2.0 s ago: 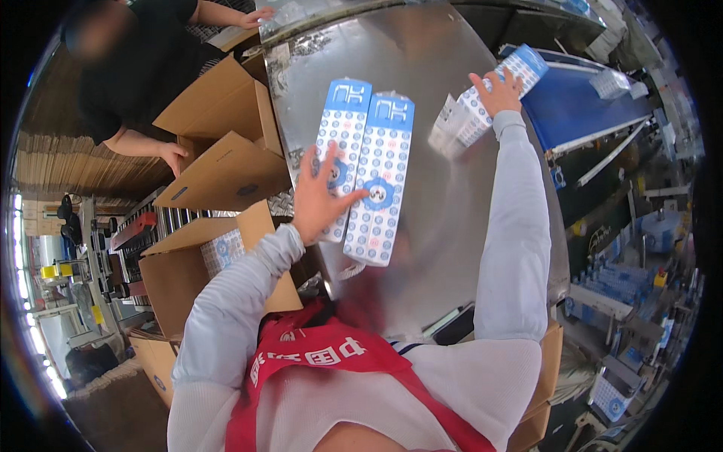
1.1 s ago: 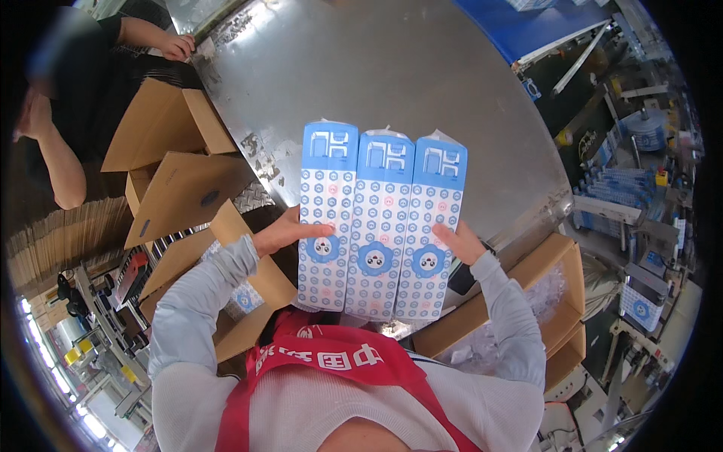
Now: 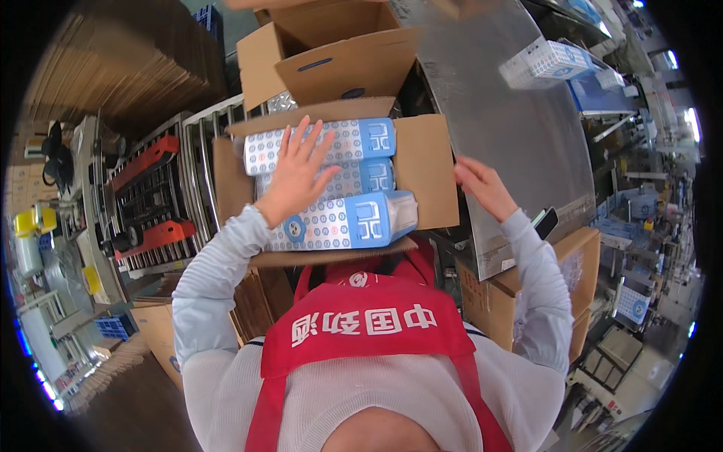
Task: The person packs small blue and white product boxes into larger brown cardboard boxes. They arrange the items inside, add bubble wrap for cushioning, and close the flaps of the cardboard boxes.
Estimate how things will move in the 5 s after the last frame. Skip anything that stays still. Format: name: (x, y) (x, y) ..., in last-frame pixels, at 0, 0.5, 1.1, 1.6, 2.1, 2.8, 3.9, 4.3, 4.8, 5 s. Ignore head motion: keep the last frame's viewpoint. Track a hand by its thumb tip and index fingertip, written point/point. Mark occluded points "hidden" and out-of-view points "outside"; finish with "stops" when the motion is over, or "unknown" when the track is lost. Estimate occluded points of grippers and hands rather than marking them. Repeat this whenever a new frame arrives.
three blue and white product boxes: (336, 183) (331, 189) (325, 190) (312, 179) (312, 179) hidden hidden hidden hidden hidden
brown cardboard box: (339, 186) (339, 186) (331, 185) (313, 179) (310, 178) (193, 159) (141, 199) (141, 199) hidden hidden
brown cardboard box: (158, 337) (158, 337) (158, 337) (158, 337) (158, 337) (158, 337) (192, 350) (202, 380) (239, 244) (311, 165)
left hand: (331, 167)/(333, 134) (334, 195)/(329, 161) (277, 213)/(250, 176) (307, 241)/(312, 201) (274, 195)/(238, 170) (204, 159)/(184, 145) (268, 296)/(238, 288) (232, 342)/(211, 332) (50, 275)/(63, 267) (136, 199)/(151, 179)
right hand: (452, 178)/(449, 170) (365, 223)/(360, 218) (377, 203)/(384, 169) (326, 188)/(343, 150) (340, 171)/(344, 145) (269, 121)/(277, 123) (433, 197)/(437, 193) (392, 174)/(392, 171) (434, 159)/(449, 133) (448, 146)/(460, 134)

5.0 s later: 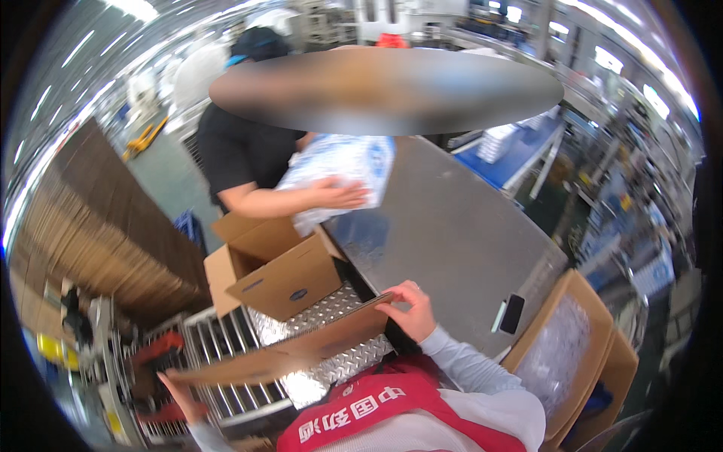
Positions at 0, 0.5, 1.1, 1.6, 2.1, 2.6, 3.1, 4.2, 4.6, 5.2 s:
brown cardboard box: (282, 353) (282, 327) (322, 328) (306, 358) (256, 355) (268, 369) (297, 352) (281, 351) (281, 345) (284, 342)
left hand: (161, 376)/(171, 364) (165, 338)/(156, 334) (326, 379)/(290, 338) (331, 358)/(312, 325) (210, 367)/(221, 360) (267, 357)/(245, 340) (257, 363)/(243, 356) (256, 359)/(249, 352) (265, 359)/(245, 349) (265, 360)/(244, 349)
right hand: (381, 309)/(386, 296) (362, 294)/(392, 260) (349, 287)/(377, 245) (414, 281)/(397, 278) (368, 324)/(368, 323) (272, 404)/(276, 381) (383, 333)/(401, 319) (364, 334)/(374, 333) (355, 323)/(367, 323) (352, 321)/(361, 321)

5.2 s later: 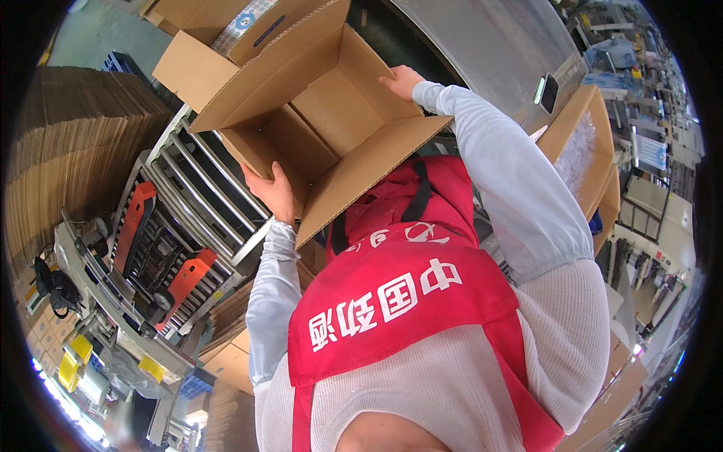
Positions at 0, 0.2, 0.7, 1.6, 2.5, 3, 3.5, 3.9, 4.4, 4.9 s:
brown cardboard box: (320, 122) (321, 123) (317, 131) (360, 50) (388, 107) stops
blue and white product box: hidden hidden hidden hidden hidden outside outside outside outside (398, 134)
left hand: (276, 163)/(242, 163) (275, 165)/(241, 164) (272, 171)/(244, 171) (565, 36)/(567, 18) (518, 20)/outside (446, 67)/(434, 46) (469, 13)/outside outside (512, 26)/outside (390, 155)/(382, 109)
right hand: (379, 79)/(385, 79) (377, 79)/(385, 80) (376, 86)/(382, 87) (400, 62)/(396, 48) outside outside outside outside outside outside

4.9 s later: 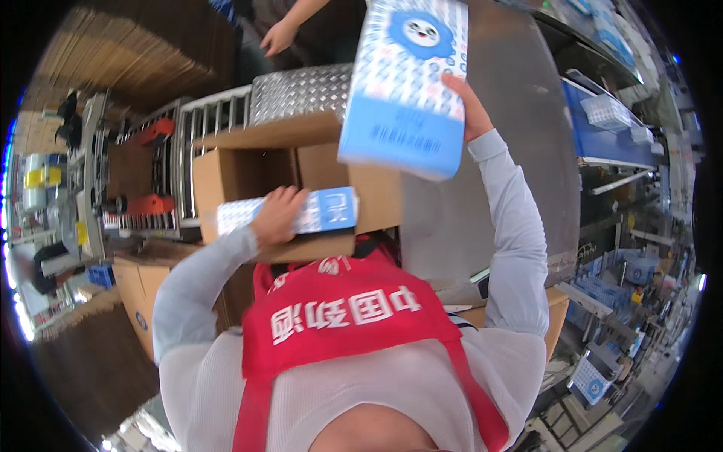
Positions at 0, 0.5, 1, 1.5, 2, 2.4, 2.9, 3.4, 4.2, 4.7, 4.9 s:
blue and white product box: (291, 212) (331, 222) (316, 211) stops
blue and white product box: (407, 85) (296, 186) (307, 188) (310, 179) stops
blue and white product box: (608, 112) (608, 112) (608, 112) (608, 112) (542, 115) (487, 129) (353, 155) (295, 141) (302, 147) stops
left hand: (291, 225)/(307, 189) (312, 229)/(316, 216) (323, 220)/(303, 186) (301, 229)/(312, 205) (443, 170)/(448, 145) (484, 152)/(481, 103) (296, 210)/(306, 156) (289, 185)/(305, 148) (306, 190)/(303, 164) (274, 198)/(273, 166) (279, 193)/(276, 172)
right hand: (440, 83)/(432, 67) (332, 201)/(308, 169) (344, 221)/(337, 205) (492, 84)/(497, 66) (510, 124)/(511, 116) (516, 284)/(522, 282) (467, 265)/(468, 258) (460, 307)/(460, 299) (410, 207)/(417, 176) (351, 201)/(354, 185) (389, 212)/(389, 200)

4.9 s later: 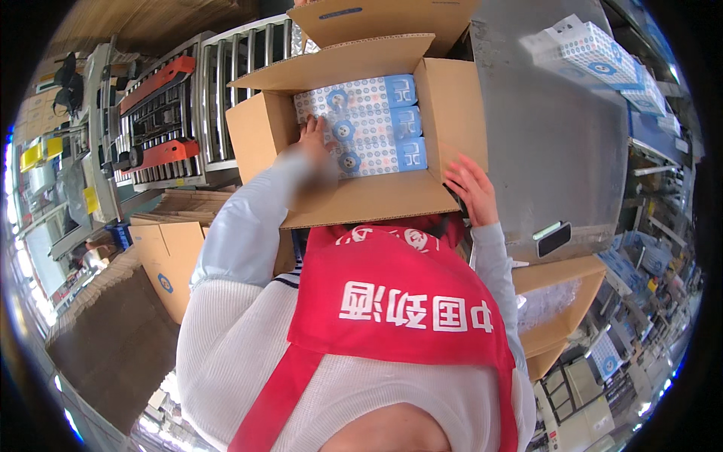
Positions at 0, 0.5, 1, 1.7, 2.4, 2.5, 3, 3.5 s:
three blue and white product boxes: (601, 56) (601, 56) (541, 58) (544, 77) (562, 139) (559, 125) (534, 149) (457, 134)
left hand: (326, 142)/(322, 120) (349, 132)/(343, 112) (534, 104)/(552, 71) (535, 80)/(537, 46) (539, 130)/(539, 81) (536, 125)/(532, 70) (531, 120)/(511, 108) (356, 73)/(370, 46)
right hand: (463, 172)/(460, 158) (555, 95)/(570, 73) (554, 69)/(560, 35) (594, 58)/(606, 53) (572, 181)/(581, 172) (564, 177)/(567, 169) (549, 185)/(544, 176) (470, 275)/(467, 240)

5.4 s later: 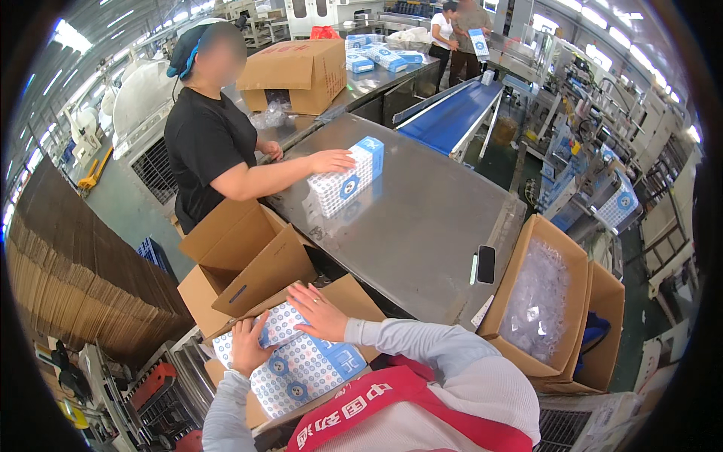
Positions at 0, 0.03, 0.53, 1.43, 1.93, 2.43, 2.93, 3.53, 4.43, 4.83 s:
brown cardboard box: (296, 353) (296, 353) (296, 353) (281, 367) (285, 374) (208, 401) (149, 411) (163, 421) (163, 421) hidden
flattened brown cardboard box: hidden hidden hidden outside outside outside outside outside (265, 411) (274, 387)
three blue and white product boxes: (291, 356) (292, 356) (298, 355) (309, 355) hidden hidden hidden hidden hidden hidden
left hand: (275, 350)/(265, 315) (275, 349)/(265, 317) (288, 379)/(265, 359) (327, 410)/(309, 380) (287, 368)/(263, 373) (217, 369)/(193, 363) (176, 395)/(160, 391) outside (189, 409)/(203, 436) (194, 410)/(202, 402)
right hand: (298, 329)/(291, 299) (296, 331)/(287, 300) (314, 347)/(305, 320) (316, 355)/(314, 323) (362, 337)/(348, 323) (289, 338)/(288, 341) (190, 359)/(196, 348) (383, 315)/(386, 312) (360, 315)/(343, 295) (403, 259)/(401, 247)

